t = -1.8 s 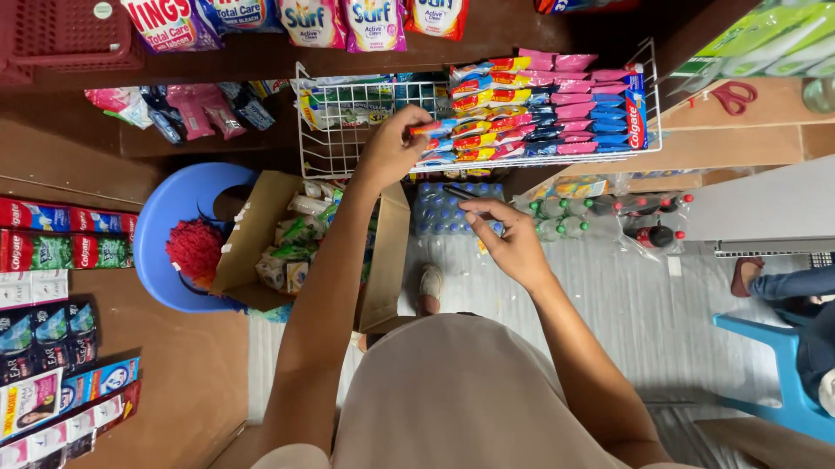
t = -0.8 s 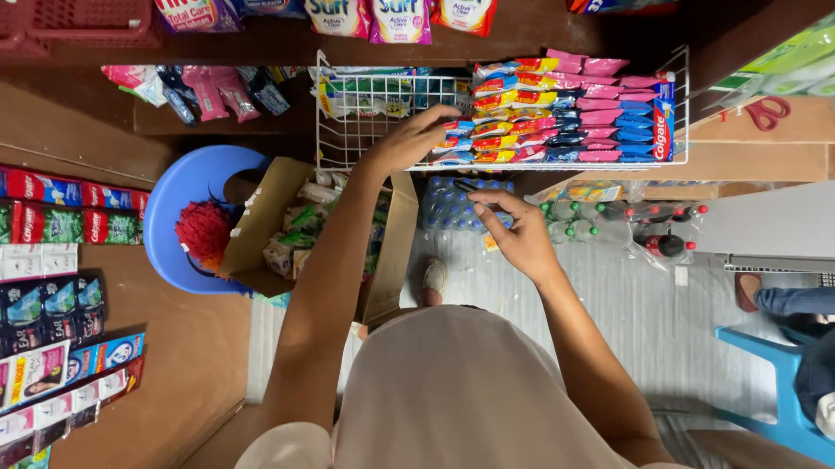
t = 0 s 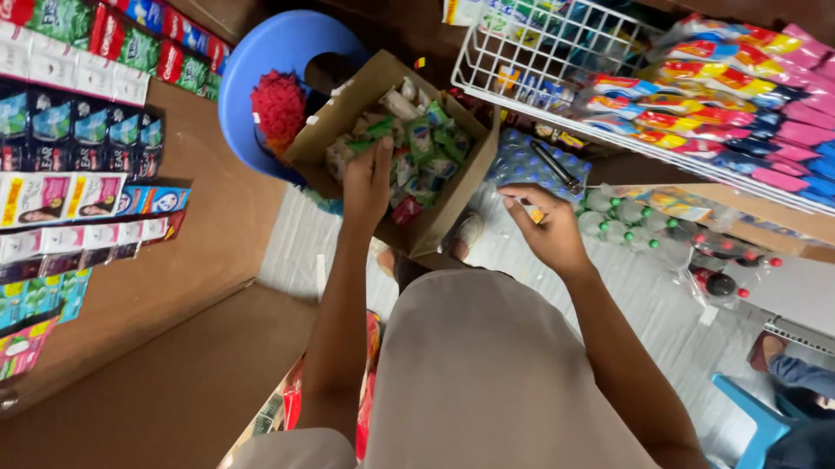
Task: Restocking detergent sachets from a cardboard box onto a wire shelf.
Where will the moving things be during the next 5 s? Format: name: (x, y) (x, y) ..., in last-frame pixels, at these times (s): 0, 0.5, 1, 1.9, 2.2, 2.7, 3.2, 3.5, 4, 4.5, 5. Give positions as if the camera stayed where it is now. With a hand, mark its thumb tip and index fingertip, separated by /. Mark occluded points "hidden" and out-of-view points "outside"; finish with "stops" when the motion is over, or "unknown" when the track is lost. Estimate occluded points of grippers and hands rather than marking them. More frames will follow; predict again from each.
blue and white sachet with orange end: hidden hidden hidden hidden hidden (421, 162) (510, 198) (506, 206) (534, 203) (540, 197) (552, 191)
left hand: (389, 141)/(385, 164) (405, 191)/(399, 180) (418, 191)/(409, 182) (415, 164)/(388, 162) (408, 166)/(394, 169) (413, 168)/(411, 155) (477, 200)/(479, 197) (470, 189)/(477, 193) (500, 215)/(500, 203) (481, 191)/(489, 185) (519, 196)/(524, 191)
right hand: (508, 202)/(503, 191) (437, 211)/(432, 201) (443, 222)/(434, 203) (436, 218)/(430, 196) (447, 211)/(440, 191) (472, 210)/(470, 193) (534, 187)/(536, 190) (547, 200)/(534, 197) (594, 193)/(575, 186) (605, 190)/(582, 184) (620, 192)/(602, 179)

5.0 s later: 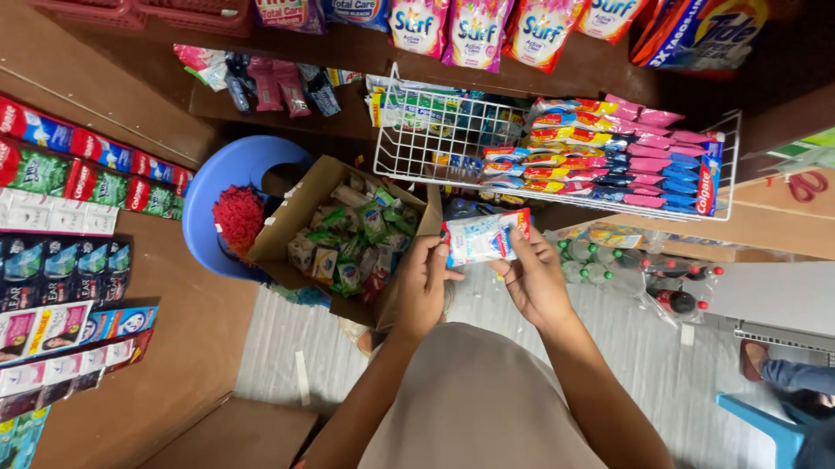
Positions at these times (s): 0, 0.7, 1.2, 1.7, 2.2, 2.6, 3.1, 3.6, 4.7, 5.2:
blue and white sachet with orange end: (485, 238) (504, 131) (500, 139) (502, 142) stops
blue and white sachet with orange end: hidden hidden hidden hidden hidden hidden hidden (414, 249) (462, 230) (498, 188)
left hand: (443, 248)/(449, 243) (439, 240)/(442, 234) (444, 231)/(443, 226) (358, 230)/(361, 220) (365, 250)/(360, 247) (382, 264)/(370, 266) (378, 252)/(370, 248) (403, 278)/(406, 264) (412, 210)/(412, 205) (480, 198)/(480, 181)
right hand: (521, 228)/(505, 221) (514, 128)/(503, 120) (514, 148)/(511, 143) (497, 153)/(491, 136) (403, 259)/(394, 245) (398, 275)/(388, 260) (399, 273)/(391, 260) (426, 240)/(411, 237) (497, 235)/(480, 235) (534, 212)/(518, 210)

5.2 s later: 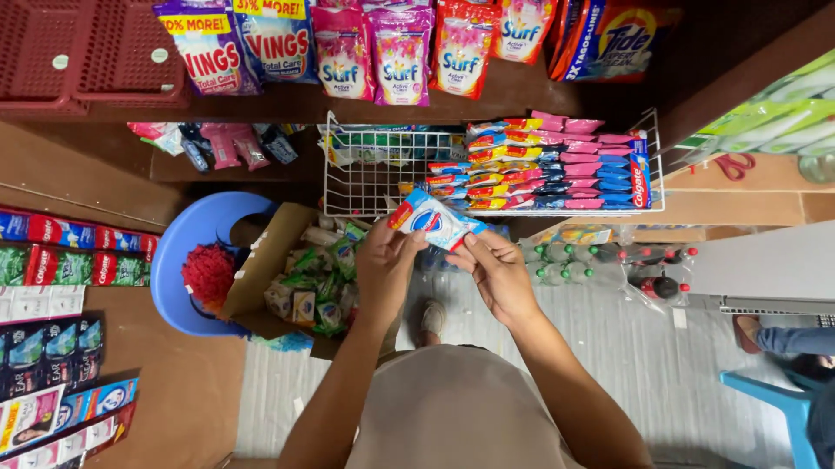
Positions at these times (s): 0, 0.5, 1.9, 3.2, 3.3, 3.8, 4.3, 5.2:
blue and white sachet with orange end: (434, 220) (454, 146) (456, 149) (425, 151) (422, 147) (435, 136) (437, 132) hidden
left hand: (417, 233)/(415, 217) (437, 157)/(441, 135) (441, 171)/(438, 144) (434, 176)/(423, 151) (434, 172)/(428, 148) (440, 166)/(431, 128) (446, 139)/(434, 113) (475, 147)/(483, 133)
right hand: (473, 237)/(459, 237) (513, 169)/(506, 159) (486, 139)/(480, 138) (427, 136)/(422, 135) (429, 137)/(424, 134) (502, 116)/(487, 100) (516, 114)/(517, 110) (517, 108)/(519, 106)

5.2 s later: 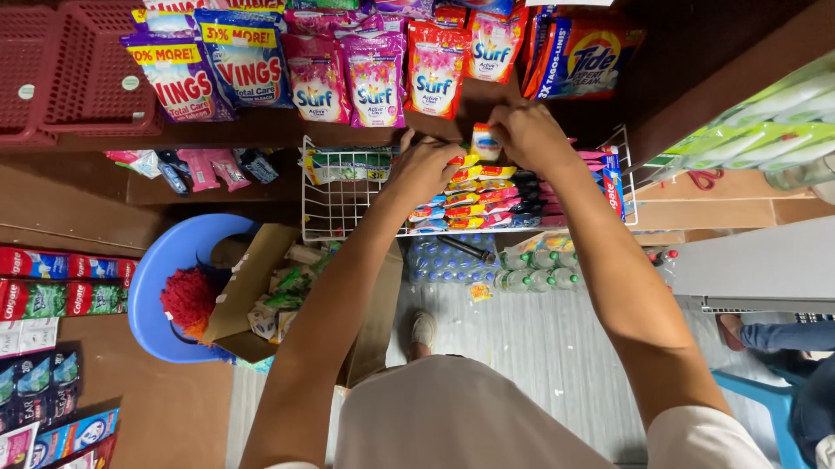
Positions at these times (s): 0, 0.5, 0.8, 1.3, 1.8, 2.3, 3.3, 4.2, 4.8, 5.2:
yellow and white sachet: (487, 141) (452, 153) (450, 151) (458, 151) (460, 147) (459, 147) hidden hidden hidden hidden
yellow and white sachet: hidden hidden hidden hidden (489, 159) (500, 131) (498, 137) hidden hidden (492, 151)
left hand: (454, 168)/(461, 154) (454, 167)/(446, 140) (448, 158)/(444, 141) (445, 150)/(451, 146) (449, 151)/(457, 136) (457, 155)/(463, 127) (487, 138)/(489, 133) (486, 166)/(492, 127) (485, 168)/(492, 127) (485, 167)/(489, 135)
right hand: (493, 129)/(495, 127) (455, 150)/(453, 144) (458, 149)/(453, 143) (498, 157)/(492, 156) (501, 157)/(501, 153) (520, 110)/(522, 104) (501, 195)/(491, 182) (498, 167)/(502, 143) (502, 175)/(503, 132) (503, 170)/(506, 133)

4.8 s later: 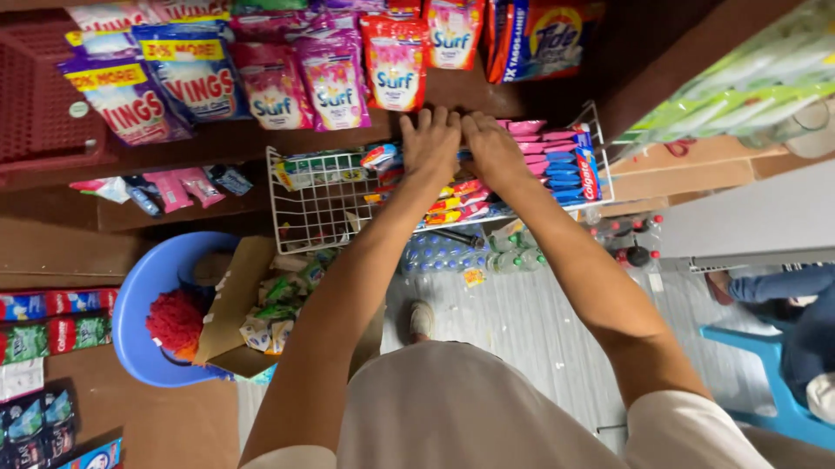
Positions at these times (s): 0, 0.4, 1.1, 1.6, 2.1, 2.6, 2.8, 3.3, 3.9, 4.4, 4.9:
pink sachet with orange end: hidden hidden hidden hidden hidden (291, 334) (320, 313) (387, 286) (457, 161) (455, 162) (462, 148)
left hand: (450, 161)/(452, 119) (450, 160)/(449, 127) (239, 330)/(233, 327) (336, 340)/(338, 341) (325, 334)/(331, 331) (277, 336)/(276, 326) (291, 322)/(301, 315) (360, 307)/(368, 298) (379, 283)/(386, 273) (422, 193)/(414, 169) (444, 157)/(447, 143)
right hand: (467, 165)/(462, 122) (468, 161)/(466, 123) (357, 314)/(350, 304) (336, 365)/(325, 354) (338, 369)/(331, 359) (293, 365)/(280, 326) (325, 312)/(327, 309) (411, 268)/(399, 274) (445, 176)/(437, 158) (460, 173)/(459, 155) (462, 173)/(459, 159)

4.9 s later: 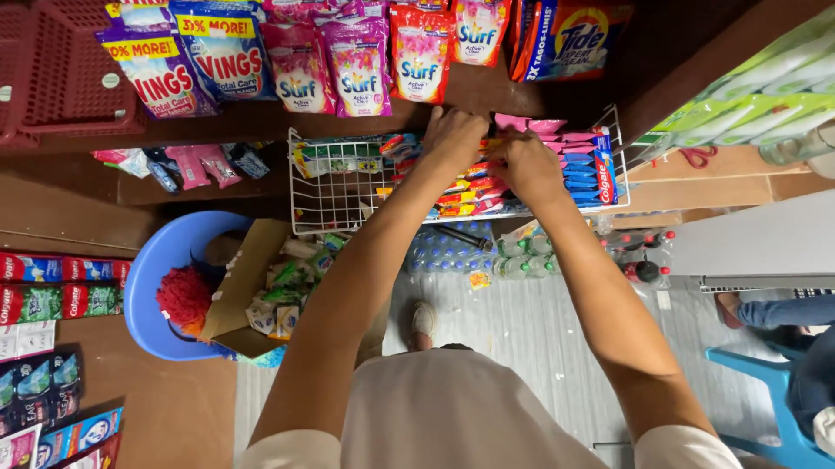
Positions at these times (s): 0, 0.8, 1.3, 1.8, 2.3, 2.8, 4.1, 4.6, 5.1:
pink sachet with orange end: hidden hidden hidden hidden (326, 318) (458, 241) (495, 144) (505, 127) hidden
left hand: (474, 153)/(478, 140) (333, 263)/(318, 251) (336, 345)/(334, 343) (338, 329)/(318, 339) (333, 325)/(323, 311) (415, 249)/(409, 238) (471, 128)/(475, 129) (476, 136)/(475, 129) (464, 132)/(476, 119)
right hand: (491, 170)/(489, 156) (397, 285)/(392, 275) (334, 358)/(329, 351) (328, 354)/(324, 346) (355, 333)/(347, 321) (469, 257)/(472, 233) (494, 159)/(493, 132) (507, 141)/(512, 110) (482, 165)/(475, 155)

